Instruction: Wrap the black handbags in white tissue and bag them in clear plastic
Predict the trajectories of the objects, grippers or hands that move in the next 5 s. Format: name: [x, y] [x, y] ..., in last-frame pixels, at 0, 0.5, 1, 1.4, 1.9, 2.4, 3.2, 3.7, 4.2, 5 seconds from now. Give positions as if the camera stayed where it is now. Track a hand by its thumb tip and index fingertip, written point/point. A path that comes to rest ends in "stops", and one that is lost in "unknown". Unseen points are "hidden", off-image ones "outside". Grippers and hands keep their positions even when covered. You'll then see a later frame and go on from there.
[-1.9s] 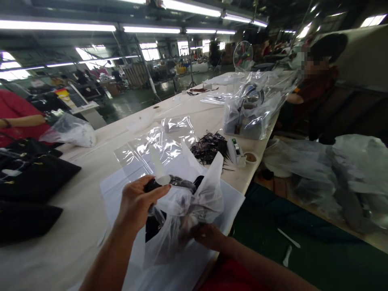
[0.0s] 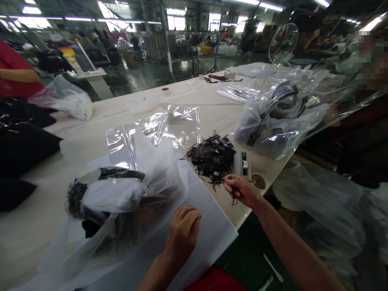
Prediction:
black handbag in white wrap: [121, 206] [121, 206] [121, 206] [121, 206] [120, 208] [128, 202] [130, 198] [127, 200] [127, 204] [106, 207]
black hang tag with string: [232, 189] [191, 205] [178, 224] [159, 236] [129, 253] [130, 236] [131, 238] [131, 238] [135, 234] [126, 262]
left hand: [198, 219]/[204, 217] [193, 221]/[194, 225] [177, 243]/[174, 249] [153, 254]/[153, 261] [99, 251]/[104, 247] [104, 237]/[115, 226] [112, 223]/[120, 215] [107, 228]/[115, 226] [104, 230]/[111, 230] [109, 259]/[111, 266]
right hand: [225, 181]/[226, 182] [193, 202]/[196, 203] [177, 215]/[183, 218] [147, 250]/[143, 248] [124, 254]/[135, 253] [115, 220]/[120, 219] [112, 223]/[113, 224] [111, 225]/[114, 226] [125, 225]/[121, 225] [124, 245]/[125, 230]

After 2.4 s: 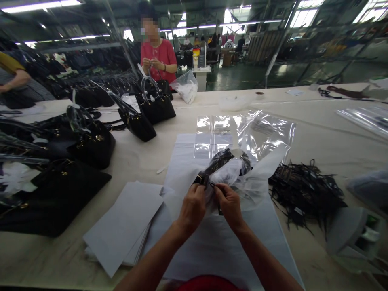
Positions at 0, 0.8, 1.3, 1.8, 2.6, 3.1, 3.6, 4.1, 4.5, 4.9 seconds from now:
black hang tag with string: [219, 205] [219, 207] [219, 208] [215, 206] [214, 222] [222, 222] [212, 200] [210, 193] [210, 190] [209, 188]
left hand: [202, 192]/[208, 189] [205, 186]/[211, 184] [202, 187]/[205, 189] [200, 186]/[202, 190] [205, 210]/[203, 215] [201, 208]/[199, 212] [203, 221]/[200, 216] [208, 225]/[209, 211] [203, 205]/[206, 208] [201, 199]/[204, 200]
right hand: [214, 186]/[213, 187] [210, 186]/[207, 187] [209, 187]/[208, 189] [211, 193]/[205, 191] [215, 209]/[214, 198] [219, 217]/[212, 214] [213, 199]/[214, 202] [210, 192]/[210, 195] [207, 203]/[204, 205] [204, 206]/[210, 204]

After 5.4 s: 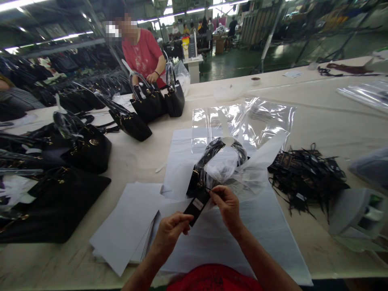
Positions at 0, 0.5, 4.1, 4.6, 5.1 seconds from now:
black hang tag with string: [197, 207] [210, 243] hidden hidden hidden
white paper sheet: [127, 226] [127, 226] [125, 227] [90, 221] [207, 193]
left hand: [189, 222]/[194, 221] [204, 277]/[211, 271] unknown
right hand: [211, 193]/[213, 193] [209, 193]/[208, 191] [147, 217]/[149, 218] [102, 205]/[108, 207] [229, 208]/[216, 204]

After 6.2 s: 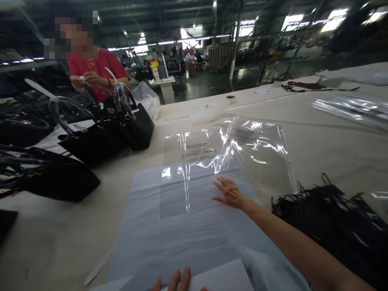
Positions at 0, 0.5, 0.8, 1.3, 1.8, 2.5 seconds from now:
clear plastic bag: [200, 172] [210, 171] [202, 184] [193, 178] [187, 180] [183, 187]
right hand: [215, 200]/[213, 186] [200, 197]/[199, 200] [188, 213]/[188, 215] [188, 201]/[187, 200] [196, 218]/[203, 217] [192, 213]/[200, 218]

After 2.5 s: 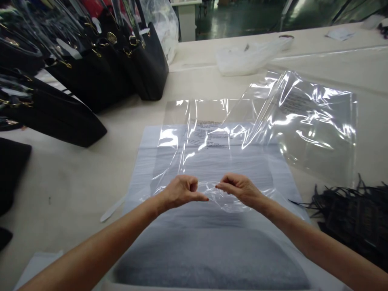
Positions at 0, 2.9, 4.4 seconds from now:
clear plastic bag: [209, 152] [204, 198] [202, 204]
left hand: [206, 198]/[189, 193] [108, 263]/[108, 263] [118, 289]/[91, 281]
right hand: [216, 185]/[223, 191] [311, 283]/[298, 265] outside

